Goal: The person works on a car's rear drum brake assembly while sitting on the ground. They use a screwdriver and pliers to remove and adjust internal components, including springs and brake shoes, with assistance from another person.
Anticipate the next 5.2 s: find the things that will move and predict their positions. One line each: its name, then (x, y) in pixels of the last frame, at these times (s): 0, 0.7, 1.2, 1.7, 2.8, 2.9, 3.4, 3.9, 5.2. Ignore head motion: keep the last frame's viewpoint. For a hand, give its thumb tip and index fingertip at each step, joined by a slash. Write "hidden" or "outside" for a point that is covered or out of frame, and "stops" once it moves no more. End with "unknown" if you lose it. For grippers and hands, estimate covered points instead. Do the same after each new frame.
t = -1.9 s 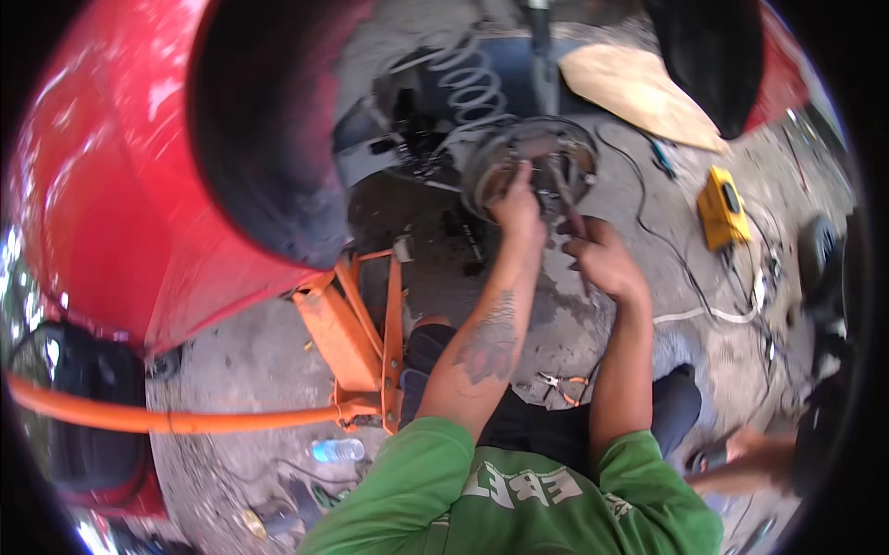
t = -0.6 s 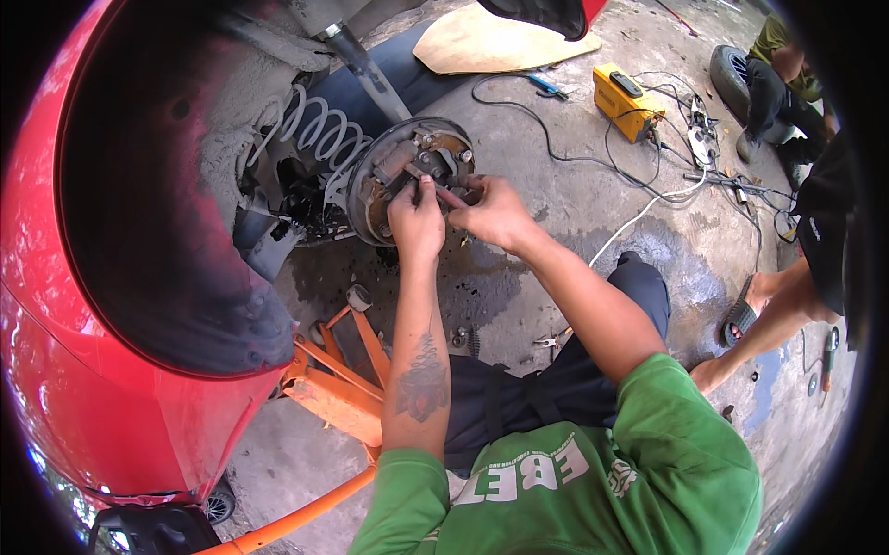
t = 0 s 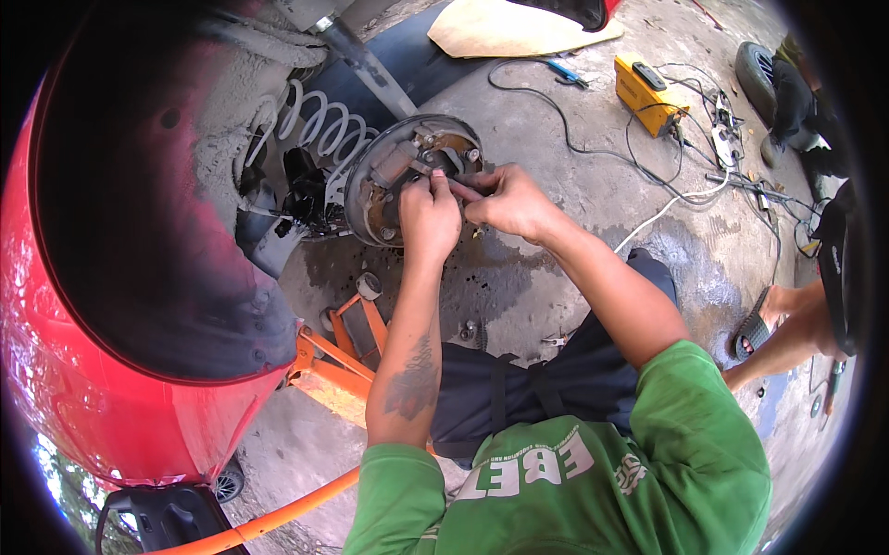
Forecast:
red-handled pliers: (454, 186) (470, 201) (487, 204) (506, 214) (496, 233) (496, 233) (505, 234) (516, 232) (516, 231)
left hand: (444, 169)/(455, 189) (414, 229)/(422, 224) (402, 190)/(413, 191) (416, 172)/(417, 168) (403, 172)/(416, 169) (402, 170)/(412, 165) (390, 170)/(401, 169) (386, 176)/(397, 169) (387, 177)/(392, 173)
right hand: (472, 209)/(465, 191) (499, 224)/(497, 200) (531, 229)/(526, 195) (540, 235)/(537, 200) (521, 248)/(527, 228) (522, 249)/(529, 230) (528, 249)/(536, 233) stops

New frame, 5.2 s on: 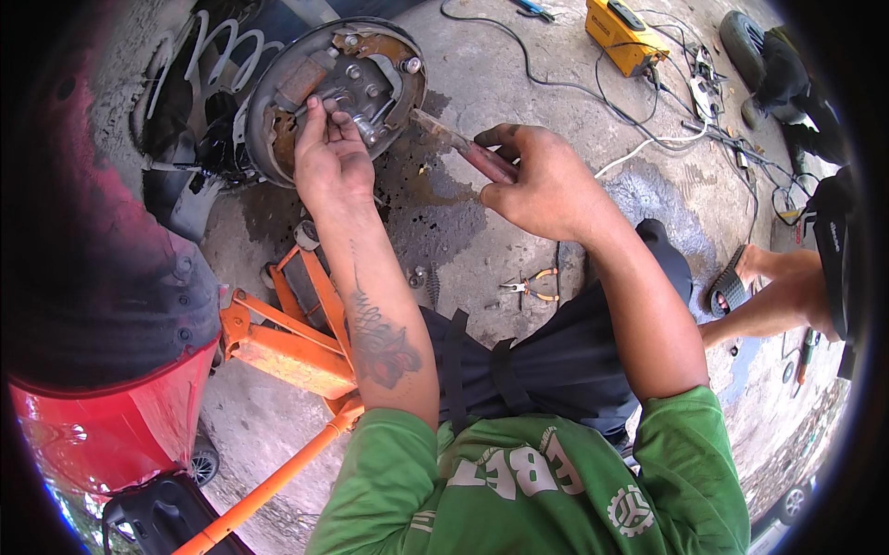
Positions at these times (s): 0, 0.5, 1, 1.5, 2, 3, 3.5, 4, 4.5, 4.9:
red-handled pliers: (468, 150) (469, 148) (468, 148) (443, 108) (488, 76) (503, 230) stops
left hand: (304, 104)/(312, 99) (303, 103)/(314, 96) (308, 102)/(315, 98) (320, 90)/(318, 94) (324, 92)/(323, 92) (329, 91)/(324, 89) (327, 85)/(321, 87) (328, 87)/(323, 87) (335, 87)/(335, 86) (334, 85)/(336, 85)
right hand: (494, 180)/(491, 156) (496, 181)/(493, 157) (494, 179)/(495, 159) (479, 146)/(473, 112) (497, 111)/(490, 83) (394, 47)/(386, 29) (394, 52)/(387, 33) (400, 46)/(391, 31) (398, 53)/(391, 38) (398, 54)/(393, 41)

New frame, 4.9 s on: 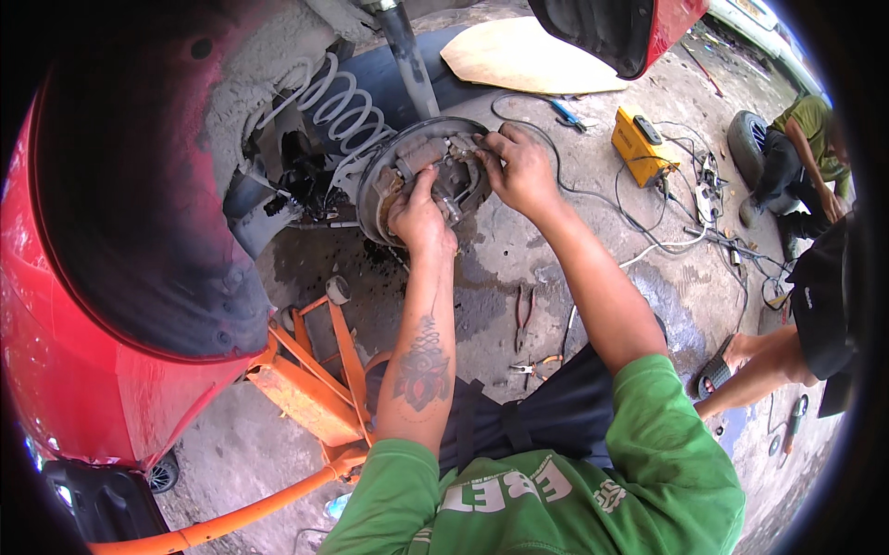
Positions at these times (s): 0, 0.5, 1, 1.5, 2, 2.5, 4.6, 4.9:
orange and black needle-nose pliers: (536, 368) (536, 368) (536, 368) (536, 368) (536, 368) (536, 368) (521, 313) (497, 245)
right hand: (483, 154)/(481, 142) (486, 155)/(486, 147) (486, 144)/(488, 135) (459, 166)/(482, 130) (479, 148)/(473, 130) (474, 151)/(464, 135) (530, 326)/(541, 331) (489, 274)/(486, 254)

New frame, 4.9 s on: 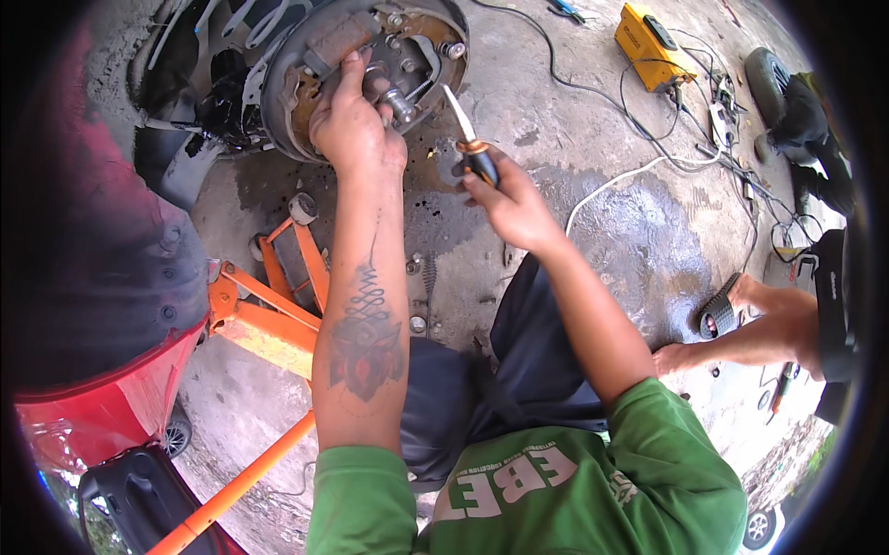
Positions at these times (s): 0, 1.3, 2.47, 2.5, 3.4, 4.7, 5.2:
orange and black needle-nose pliers: (472, 146) (411, 82) (413, 103) (414, 99) stops
left hand: (349, 57)/(360, 53) (347, 60)/(355, 62) (382, 72)/(386, 80) (385, 74)/(387, 80) (393, 78)/(392, 87) (385, 71)/(374, 64) (389, 68)/(378, 57)
right hand: (465, 180)/(462, 154) (422, 121)/(424, 76) (413, 135)/(423, 120) (413, 135)/(422, 121) (412, 125)/(416, 115) (407, 126)/(412, 119) (401, 124)/(403, 116)

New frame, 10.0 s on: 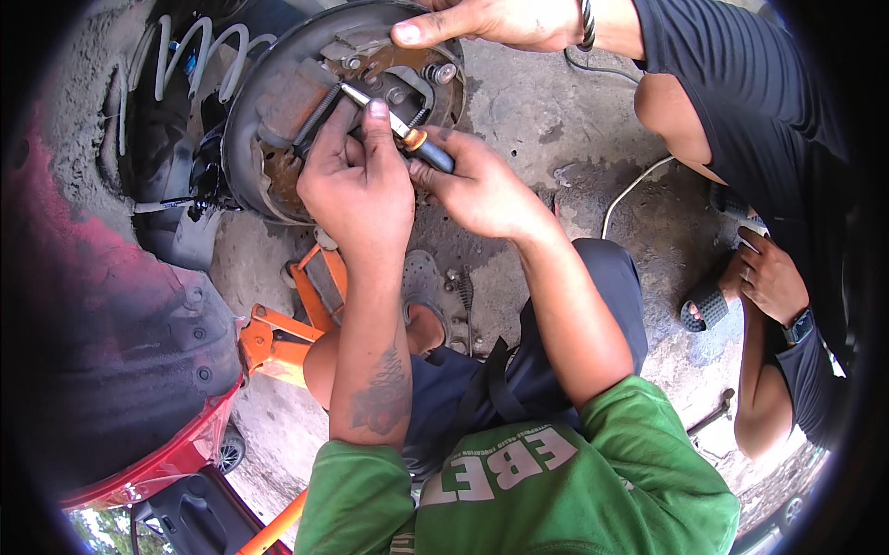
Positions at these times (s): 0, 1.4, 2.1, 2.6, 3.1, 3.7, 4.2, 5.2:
orange and black needle-nose pliers: (410, 136) (414, 125) (624, 82) (503, 78) (379, 99) stops
left hand: (375, 111)/(359, 107) (393, 113)/(369, 105) (368, 142)/(371, 149) (172, 121)/(211, 107) (182, 124)/(223, 112) (188, 113)/(229, 106) stops
right hand: (411, 171)/(405, 154) (445, 220)/(449, 206) (599, 38)/(536, 71) (600, 108)/(575, 106) (467, 154)/(425, 174) (403, 108)/(363, 127) (390, 102)/(356, 118) (410, 128)/(371, 121)

